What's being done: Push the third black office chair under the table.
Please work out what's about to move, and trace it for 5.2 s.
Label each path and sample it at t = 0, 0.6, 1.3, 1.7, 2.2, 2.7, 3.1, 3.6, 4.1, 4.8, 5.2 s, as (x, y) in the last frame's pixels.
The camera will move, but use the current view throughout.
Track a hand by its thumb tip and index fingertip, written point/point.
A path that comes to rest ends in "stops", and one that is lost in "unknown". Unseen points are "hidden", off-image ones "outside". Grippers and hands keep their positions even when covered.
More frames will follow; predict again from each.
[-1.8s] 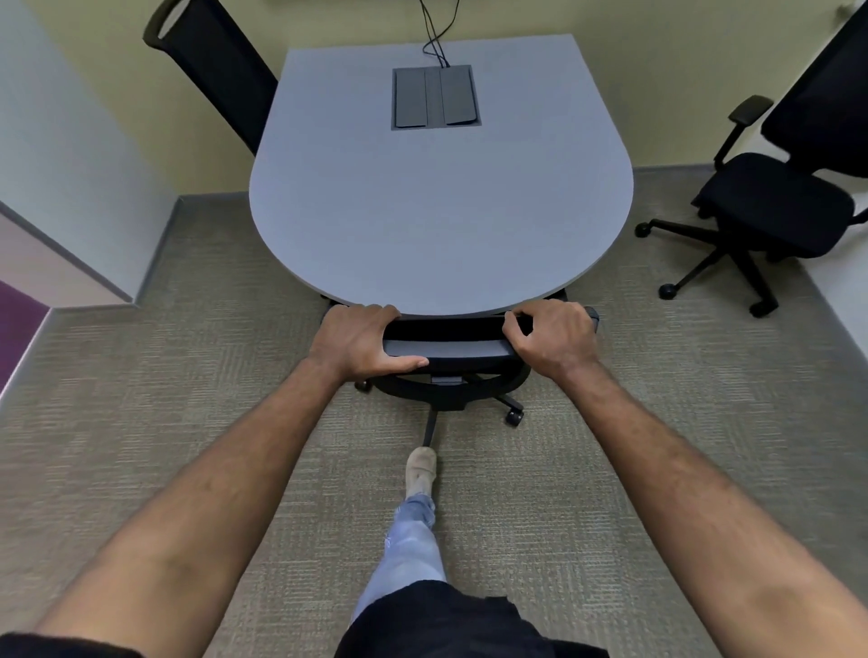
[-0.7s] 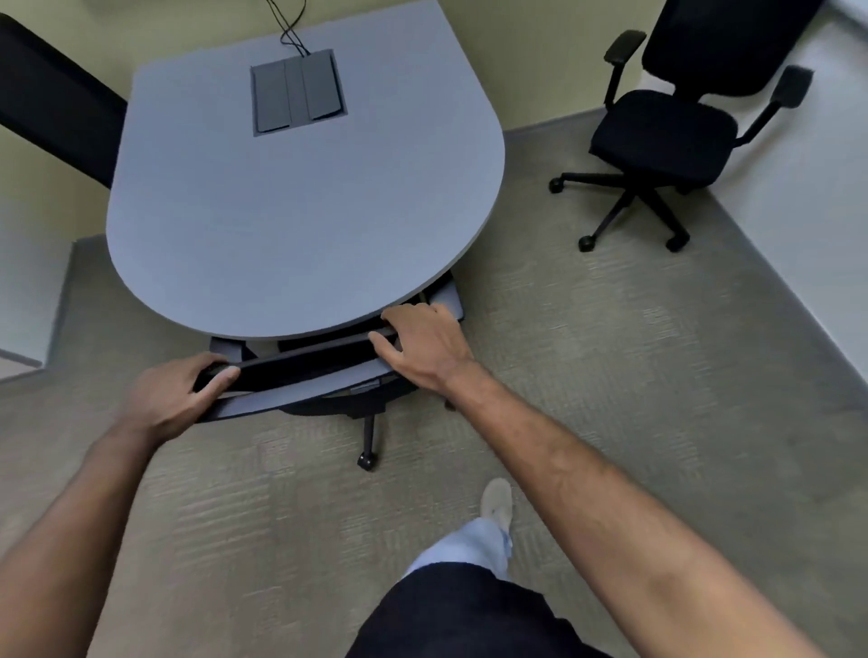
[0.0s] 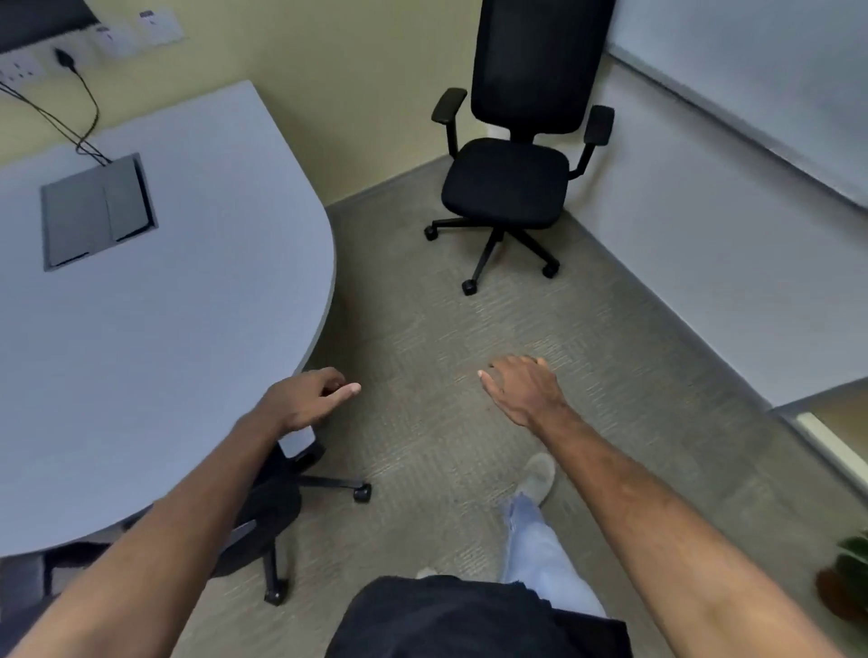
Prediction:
black mesh office chair: (515, 152) (515, 152) (515, 152) (515, 152) (515, 152) (518, 147) (518, 152) (521, 156) (524, 161) (476, 194) (469, 212)
left hand: (367, 375)/(352, 386) (515, 243)/(490, 241) (488, 126)/(469, 129) (486, 79)/(471, 81) (516, 18)/(500, 14) outside outside outside (536, 0)/outside (537, 1)/(502, 6) (527, 0)/(493, 25)
right hand: (487, 367)/(501, 366) (601, 217)/(608, 228) (578, 106)/(586, 119) (562, 55)/(569, 68) outside outside outside outside outside (542, 6)/outside (557, 4)/(569, 8)

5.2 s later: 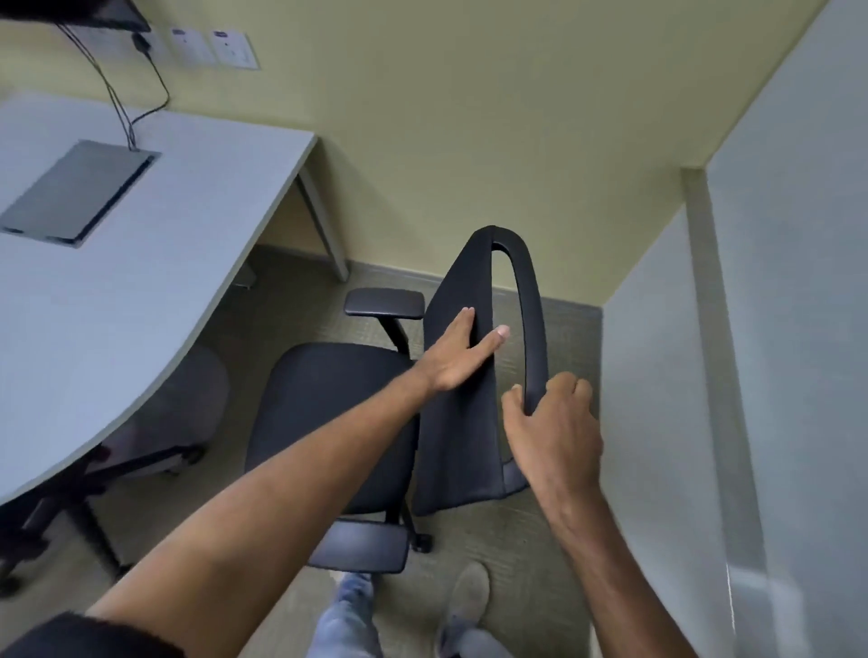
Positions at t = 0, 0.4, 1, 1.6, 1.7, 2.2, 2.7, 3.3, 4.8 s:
black mesh office chair: (407, 427) (361, 439) (339, 458) (320, 456) (314, 445) (290, 367) (294, 313) (296, 276) (291, 250)
left hand: (504, 331)/(464, 309) (465, 471)/(418, 393) outside/(244, 551) outside/(167, 545) (159, 629)/(164, 525) (199, 411)/(181, 375) (230, 294)/(191, 275) (225, 219)/(196, 228) (245, 155)/(215, 173)
right hand: (524, 387)/(545, 407) (455, 388)/(454, 363) (361, 491)/(357, 477) (279, 528)/(293, 502) (274, 501)/(289, 480) (270, 318)/(280, 326) (271, 218)/(277, 226) (263, 160)/(272, 171) (251, 103)/(262, 114)

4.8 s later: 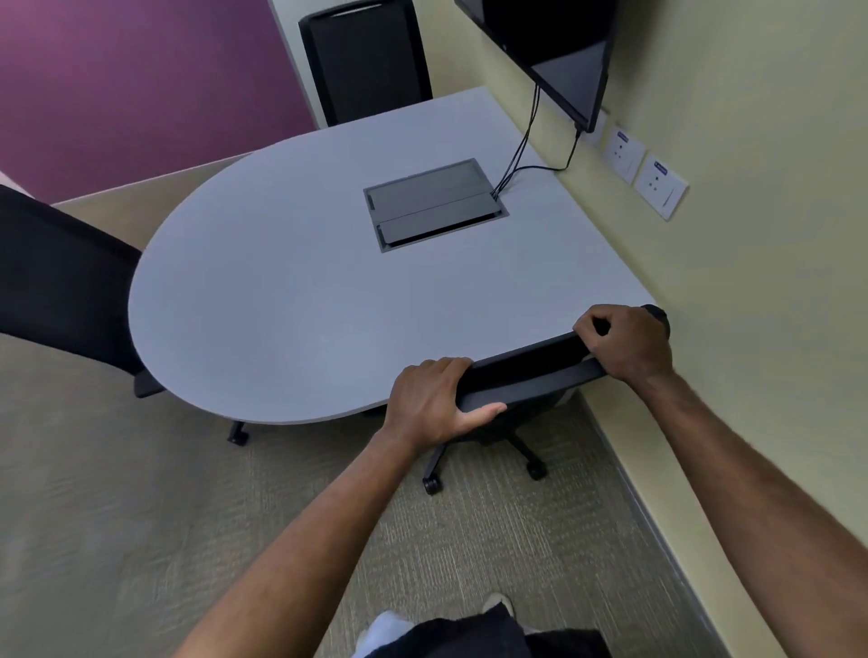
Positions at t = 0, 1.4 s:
black mesh office chair: (515, 391) (456, 414)
left hand: (502, 400)/(469, 367) (359, 403)/(349, 374)
right hand: (585, 320)/(585, 338) (477, 375)/(490, 385)

